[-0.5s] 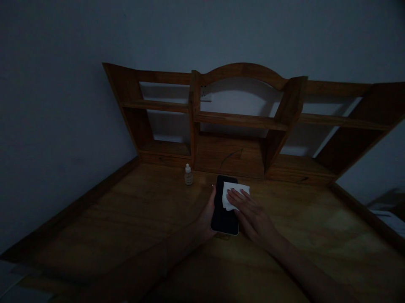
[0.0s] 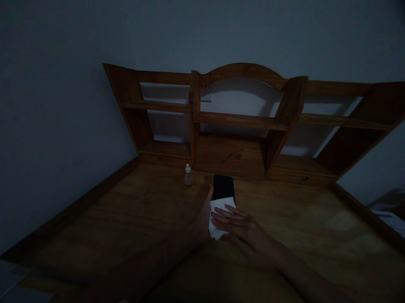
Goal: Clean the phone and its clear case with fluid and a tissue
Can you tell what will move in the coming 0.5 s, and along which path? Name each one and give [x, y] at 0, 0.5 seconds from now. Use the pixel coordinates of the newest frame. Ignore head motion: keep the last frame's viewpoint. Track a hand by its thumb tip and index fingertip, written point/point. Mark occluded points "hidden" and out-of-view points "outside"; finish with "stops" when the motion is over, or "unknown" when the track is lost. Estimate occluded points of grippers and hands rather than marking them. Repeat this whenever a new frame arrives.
right hand: [229, 237]/[212, 224] [235, 238]/[221, 231]

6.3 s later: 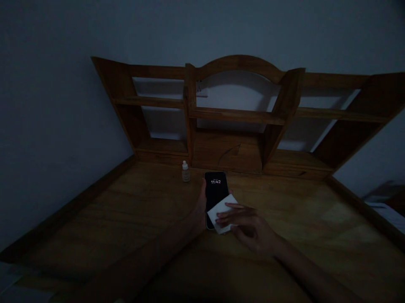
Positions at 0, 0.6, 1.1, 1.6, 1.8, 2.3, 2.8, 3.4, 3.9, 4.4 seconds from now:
white smartphone: [217, 200] hidden hidden [215, 203] [217, 204] [219, 204] [227, 203] [231, 210] [233, 214] [232, 210]
white tissue: [223, 214] [256, 203] [255, 201] [256, 201] [255, 201] [252, 194] [253, 188] stops
right hand: [232, 230]/[219, 226] [262, 193]/[252, 194] [261, 190]/[258, 190] [261, 189]/[259, 188] [261, 189]/[260, 188] [259, 187]/[257, 187] [253, 187]/[254, 183] [251, 188]/[251, 184] stops

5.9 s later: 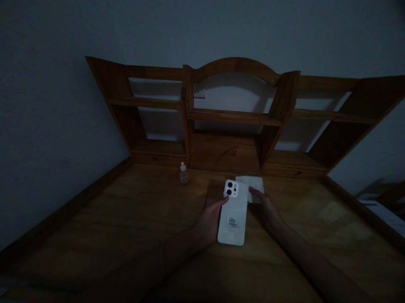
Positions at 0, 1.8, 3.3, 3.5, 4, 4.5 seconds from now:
white tissue: [253, 188] [245, 185] [238, 191] [238, 191] [237, 193] [235, 195]
left hand: [229, 198]/[242, 202] [232, 204]/[242, 205] [228, 194]/[241, 193] [225, 194]/[238, 194] [224, 193]/[237, 194] [222, 192]/[236, 193]
right hand: [249, 188]/[248, 188] [245, 193]/[243, 185] [241, 197]/[234, 187] [241, 197]/[234, 186] [240, 199]/[234, 188] [237, 203]/[231, 192]

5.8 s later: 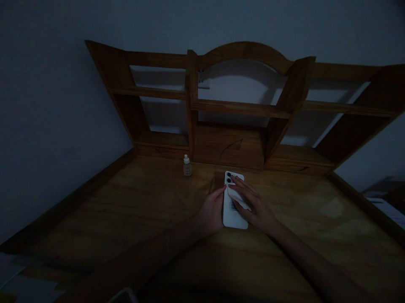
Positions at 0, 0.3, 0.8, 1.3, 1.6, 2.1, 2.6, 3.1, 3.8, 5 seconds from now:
white tissue: [237, 189] [237, 189] [237, 189] [236, 189] [238, 187] [240, 192] [239, 191] [240, 191] [242, 190] [234, 198]
left hand: [229, 186]/[245, 186] [230, 186]/[246, 186] [229, 185]/[245, 187] [226, 183]/[243, 185] [226, 183]/[244, 185] [226, 184]/[244, 187] [227, 184]/[244, 187] [228, 185]/[244, 187] [230, 185]/[244, 186] [223, 182]/[237, 185]
right hand: [236, 203]/[229, 186] [236, 203]/[229, 186] [236, 203]/[232, 183] [237, 202]/[230, 185] [238, 198]/[230, 185] [241, 202]/[231, 189] [242, 202]/[231, 187] [242, 202]/[231, 188] [244, 202]/[233, 187] [241, 210]/[224, 193]

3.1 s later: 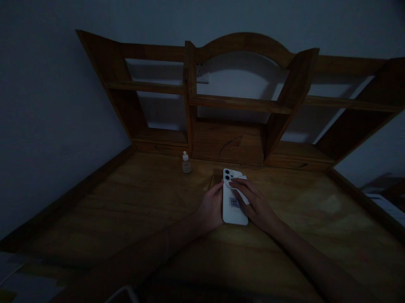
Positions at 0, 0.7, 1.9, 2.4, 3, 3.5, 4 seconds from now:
white tissue: [239, 188] [241, 187] [233, 194] [232, 194] [235, 218] [244, 206] [250, 182]
left hand: [227, 181]/[244, 183] [230, 182]/[244, 182] [222, 179]/[236, 182] [219, 178]/[237, 184] [223, 178]/[240, 185] [227, 183]/[240, 186] [233, 190]/[242, 191]
right hand: [241, 199]/[231, 185] [244, 199]/[232, 184] [240, 207]/[224, 190] [236, 209]/[222, 193] [235, 225]/[225, 227] [247, 207]/[243, 217] [256, 191]/[245, 185]

